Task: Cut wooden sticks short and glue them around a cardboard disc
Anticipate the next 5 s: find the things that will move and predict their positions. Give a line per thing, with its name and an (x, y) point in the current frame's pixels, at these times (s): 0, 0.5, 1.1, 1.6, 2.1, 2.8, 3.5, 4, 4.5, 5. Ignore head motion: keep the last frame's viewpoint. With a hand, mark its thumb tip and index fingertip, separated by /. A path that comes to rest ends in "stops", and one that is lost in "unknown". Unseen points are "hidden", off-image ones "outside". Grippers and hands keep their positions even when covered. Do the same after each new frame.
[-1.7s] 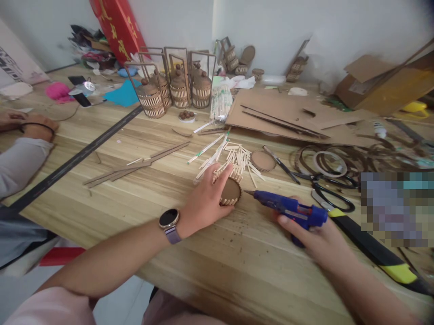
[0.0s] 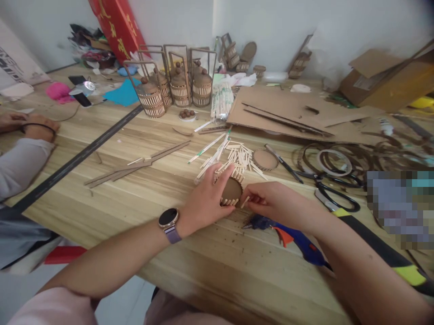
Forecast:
blue hot glue gun: (283, 232) (283, 232) (283, 232) (283, 232) (283, 232) (293, 213) (284, 213) (281, 216) (281, 215) (294, 211)
left hand: (231, 204)/(235, 164) (231, 204)/(235, 164) (231, 206)/(236, 164) (235, 214)/(238, 166) (228, 203)/(235, 164) stops
right hand: (251, 202)/(245, 208) (242, 202)/(242, 208) (239, 200)/(241, 209) (239, 201)/(241, 209) (259, 199)/(256, 199) (300, 227)/(301, 224) (269, 220)/(263, 219) (266, 220)/(260, 218) (266, 220)/(260, 219) (276, 217)/(273, 215)

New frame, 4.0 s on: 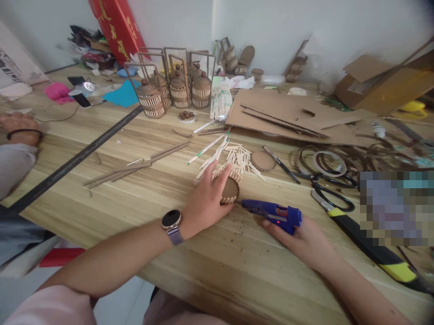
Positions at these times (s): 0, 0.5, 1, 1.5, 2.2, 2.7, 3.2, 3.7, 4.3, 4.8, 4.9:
blue hot glue gun: (278, 215) (278, 215) (291, 210) (276, 232) stops
short wooden stick: hidden hidden hidden hidden (262, 188) (257, 193) (237, 201) stops
right hand: (264, 219)/(259, 218) (264, 220)/(258, 219) (273, 216)/(271, 215) unknown

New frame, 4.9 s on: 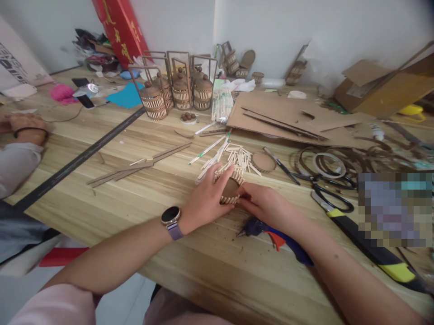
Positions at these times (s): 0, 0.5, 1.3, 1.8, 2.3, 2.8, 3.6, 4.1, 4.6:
blue hot glue gun: (276, 232) (276, 232) (294, 201) (302, 200) (306, 198) (297, 209) (277, 212) stops
left hand: (231, 204)/(236, 166) (232, 207)/(235, 165) (231, 202)/(235, 165) (237, 204)/(260, 185) (240, 209)/(268, 204) (232, 203)/(232, 163) stops
right hand: (240, 199)/(237, 199) (280, 231)/(291, 234) (290, 221)/(291, 215) (293, 204)/(291, 210) (299, 196)/(297, 204) (282, 212)/(281, 217) (264, 218)/(260, 217) stops

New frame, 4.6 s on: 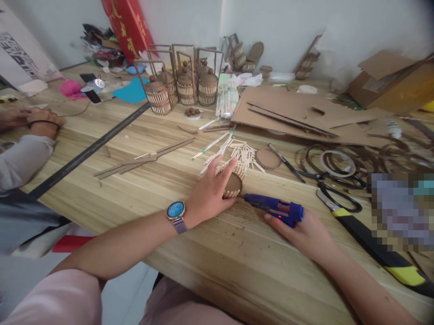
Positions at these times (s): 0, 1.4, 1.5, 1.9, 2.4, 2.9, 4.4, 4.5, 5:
blue hot glue gun: (280, 209) (279, 225) (279, 224) (276, 221) stops
short wooden stick: hidden hidden hidden hidden (259, 185) (254, 193) hidden hidden hidden
right hand: (266, 214)/(262, 213) (280, 227)/(278, 238) unknown

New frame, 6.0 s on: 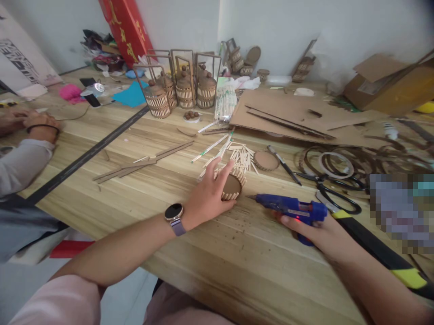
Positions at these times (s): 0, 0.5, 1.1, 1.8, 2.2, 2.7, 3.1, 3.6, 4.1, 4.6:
blue hot glue gun: (296, 209) (281, 213) (277, 212) (278, 212) (302, 213) (277, 227) stops
short wooden stick: hidden hidden hidden hidden hidden hidden hidden hidden (267, 166) (245, 196)
right hand: (279, 216)/(276, 215) (266, 218)/(265, 222) (264, 217)/(260, 217) (264, 216)/(260, 217) (283, 218)/(281, 221) (271, 198)/(282, 210) (243, 167)/(240, 168) (251, 167)/(249, 171) (261, 171)/(261, 171) (249, 193)/(246, 195)

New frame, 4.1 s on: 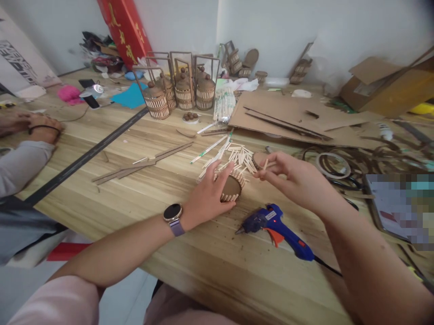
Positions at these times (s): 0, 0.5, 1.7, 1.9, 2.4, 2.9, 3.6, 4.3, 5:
blue hot glue gun: (275, 226) (275, 226) (275, 226) (275, 226) (275, 226) (275, 226) (289, 206) (298, 198) (290, 213)
short wooden stick: (265, 166) (244, 196) hidden hidden hidden hidden hidden hidden hidden
right hand: (260, 172)/(259, 172) (248, 193)/(245, 196) (238, 194)/(236, 196) (239, 193)/(237, 196) (239, 193)/(237, 196) (270, 208)/(281, 216) (294, 220)/(299, 217) (282, 209)/(279, 209) (271, 218)/(279, 229)

